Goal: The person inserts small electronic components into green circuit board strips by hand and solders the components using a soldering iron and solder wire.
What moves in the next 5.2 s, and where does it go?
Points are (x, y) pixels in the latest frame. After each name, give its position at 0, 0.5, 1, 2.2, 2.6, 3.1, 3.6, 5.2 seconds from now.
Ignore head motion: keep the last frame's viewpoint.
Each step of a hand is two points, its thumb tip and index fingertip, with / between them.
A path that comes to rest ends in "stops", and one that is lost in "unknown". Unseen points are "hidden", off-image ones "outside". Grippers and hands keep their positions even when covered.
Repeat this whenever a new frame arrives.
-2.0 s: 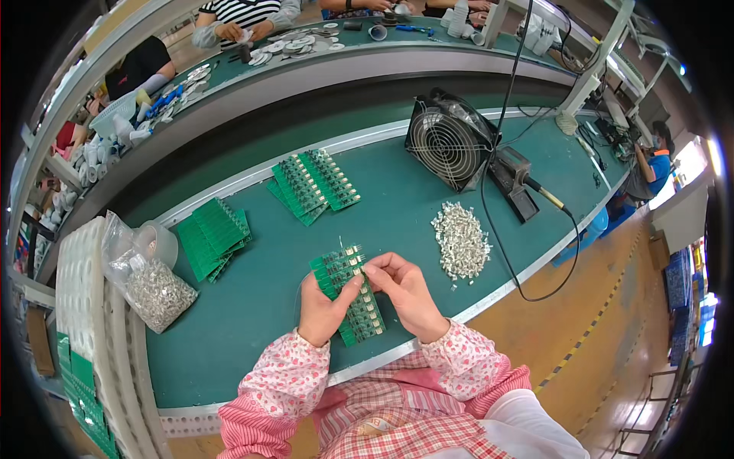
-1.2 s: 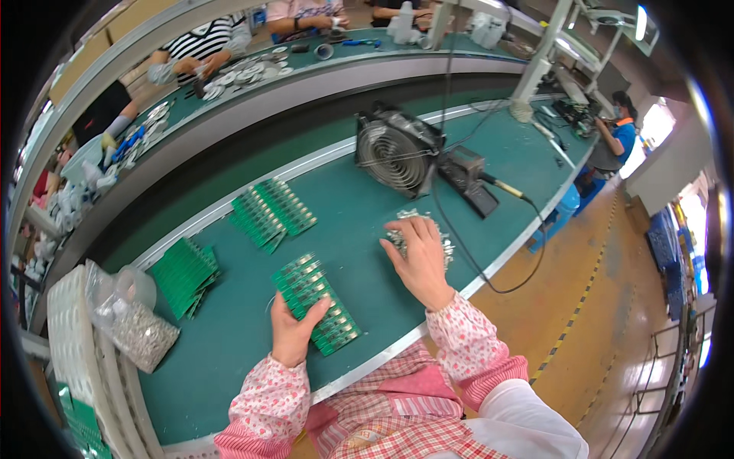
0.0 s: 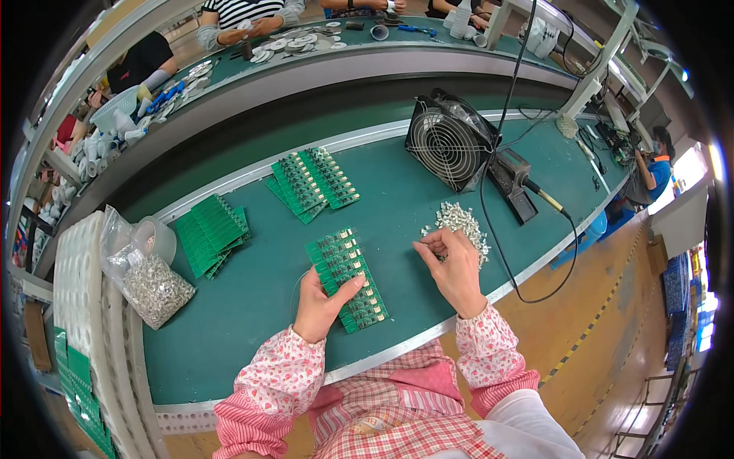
green circuit board strip: (347, 280) (347, 279) (346, 278) (345, 282) (347, 283) (349, 287) (329, 269) (340, 269)
right hand: (422, 246)/(429, 239) (426, 243)/(425, 237) (397, 259)/(392, 252) (368, 261)/(365, 264) (369, 263)/(371, 264) (369, 268)/(373, 268) (400, 253)/(403, 240) (425, 235)/(431, 224)

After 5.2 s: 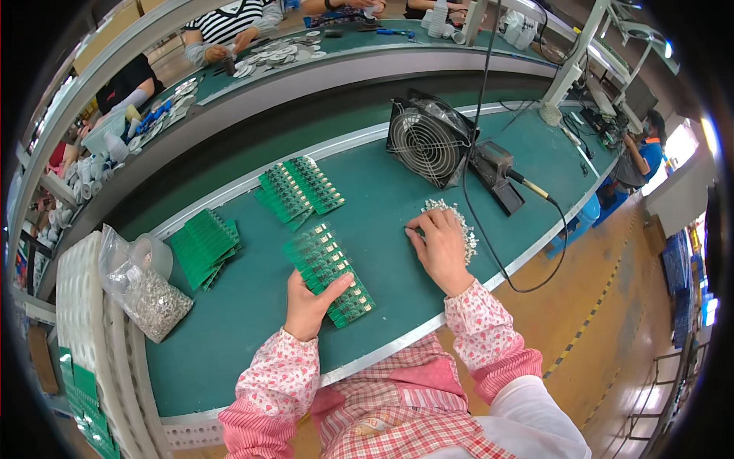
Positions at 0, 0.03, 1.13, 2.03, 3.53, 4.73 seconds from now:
right hand: (411, 235)/(416, 224) (412, 234)/(416, 223) (358, 274)/(358, 276) (416, 233)/(422, 221) (364, 280)/(368, 279) (373, 276)/(378, 270)

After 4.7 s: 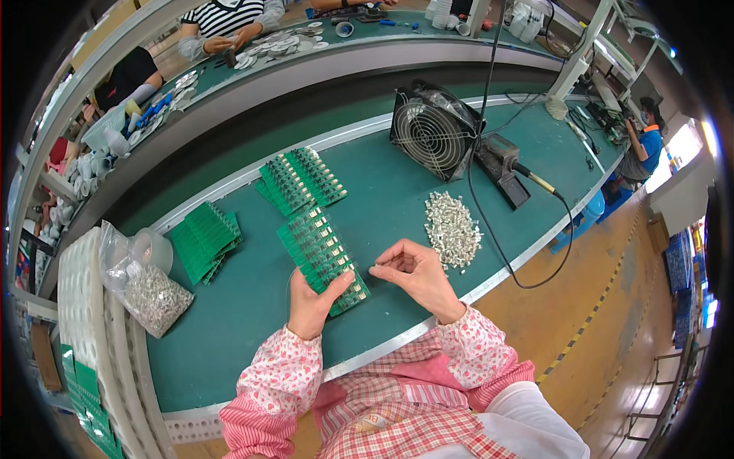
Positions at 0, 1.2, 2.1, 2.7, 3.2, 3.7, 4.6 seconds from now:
right hand: (376, 270)/(381, 264) (383, 266)/(375, 252) (361, 268)/(359, 272) (359, 273)/(363, 272) (427, 240)/(433, 228) (414, 237)/(415, 233) (376, 272)/(372, 272)

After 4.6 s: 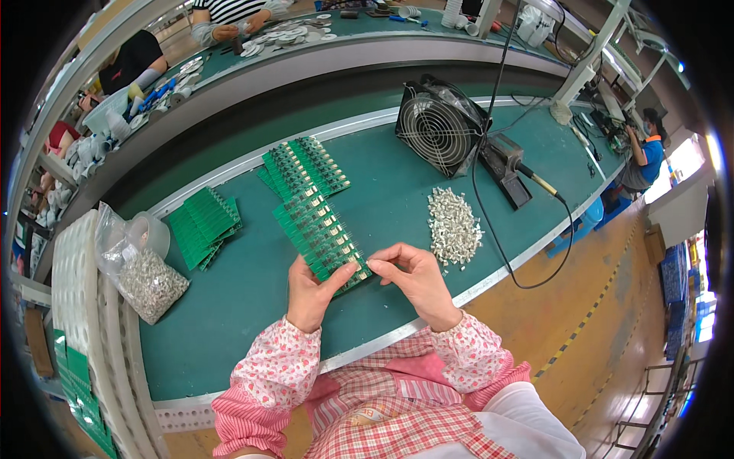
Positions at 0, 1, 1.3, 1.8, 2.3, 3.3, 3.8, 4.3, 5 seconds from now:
green circuit board strip: (323, 241) (323, 243) (323, 247) (320, 250) (318, 246) (315, 243) (318, 244) (315, 240) (362, 267)
small white component: (445, 272) (445, 272) (445, 272) (443, 271) (441, 270) (368, 273) (364, 275) hidden hidden
left hand: (352, 266)/(340, 245) (355, 271)/(344, 253) (356, 275)/(347, 256) (354, 277)/(349, 261) (350, 272)/(343, 256) (350, 266)/(346, 256) (353, 266)/(346, 258) (348, 266)/(341, 253) (334, 283)/(319, 243)
right hand: (376, 264)/(373, 263) (369, 268)/(369, 268) (367, 270)/(371, 270) (403, 279)/(419, 263) (447, 272)/(451, 267) (372, 269)/(372, 269) (370, 272)/(374, 269) (365, 276)/(366, 269) (413, 287)/(419, 277)

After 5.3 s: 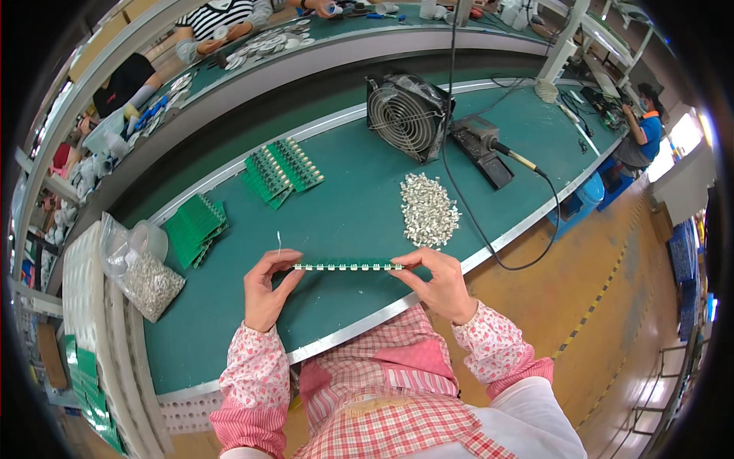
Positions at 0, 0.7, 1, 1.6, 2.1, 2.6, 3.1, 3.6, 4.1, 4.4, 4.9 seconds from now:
green circuit board strip: (349, 265) (351, 273) (354, 278) (357, 278) (335, 281) (326, 284) (329, 285) (362, 298) stops
thin solder wire: (279, 241) (289, 264) (297, 265) (306, 272) (268, 293) (272, 287) (274, 287) (292, 329) (285, 326) (319, 341) (333, 321)
left hand: (303, 275)/(296, 257) (302, 293)/(301, 279) (319, 295)/(310, 283) (321, 294)/(314, 285) (314, 296)/(313, 284) (317, 292)/(311, 282) (318, 292)/(311, 282) (336, 335)/(328, 325) (329, 327)/(318, 305) (359, 334)/(348, 327) (349, 321)/(345, 328)
right hand: (397, 273)/(400, 263) (396, 278)/(397, 266) (399, 279)/(400, 267) (402, 282)/(403, 271) (341, 294)/(338, 274) (337, 287)/(336, 281) (336, 289)/(337, 279) (390, 312)/(389, 290) (392, 308)/(393, 290) (389, 330)/(395, 314) (520, 174)/(505, 173)

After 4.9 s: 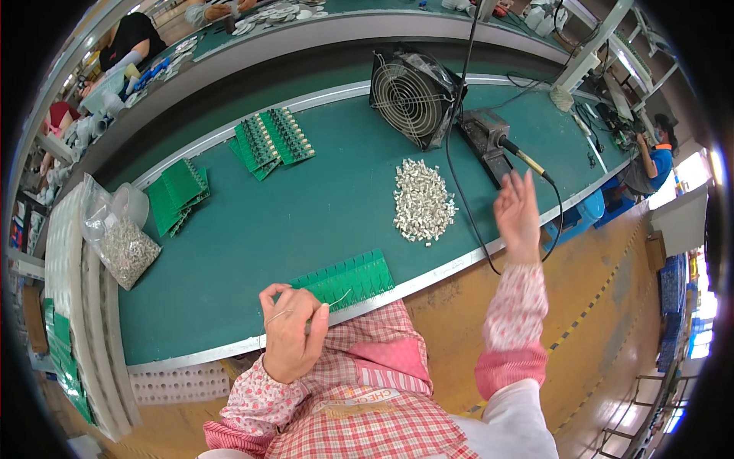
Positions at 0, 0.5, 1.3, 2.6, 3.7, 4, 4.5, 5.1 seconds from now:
soldering iron: (510, 147) (523, 220) (452, 292) (444, 297) (425, 300) (407, 307) (439, 303) (435, 304)
thin solder wire: (307, 308) (329, 316) (339, 310) (333, 304) (336, 339) (325, 346) (316, 324) (316, 320)
left hand: (325, 309)/(320, 316) (369, 312)/(366, 312) (375, 307)/(371, 307) (372, 306)/(367, 307) (380, 333)/(376, 330) (361, 338)/(347, 342) (351, 320)/(339, 332) (354, 317)/(344, 324)
right hand: (528, 177)/(512, 174) (526, 218)/(526, 217) (458, 296)/(462, 290) (453, 299)/(454, 293) (417, 324)/(410, 311) (406, 331)/(395, 319) (453, 303)/(450, 297) (448, 303)/(445, 300)

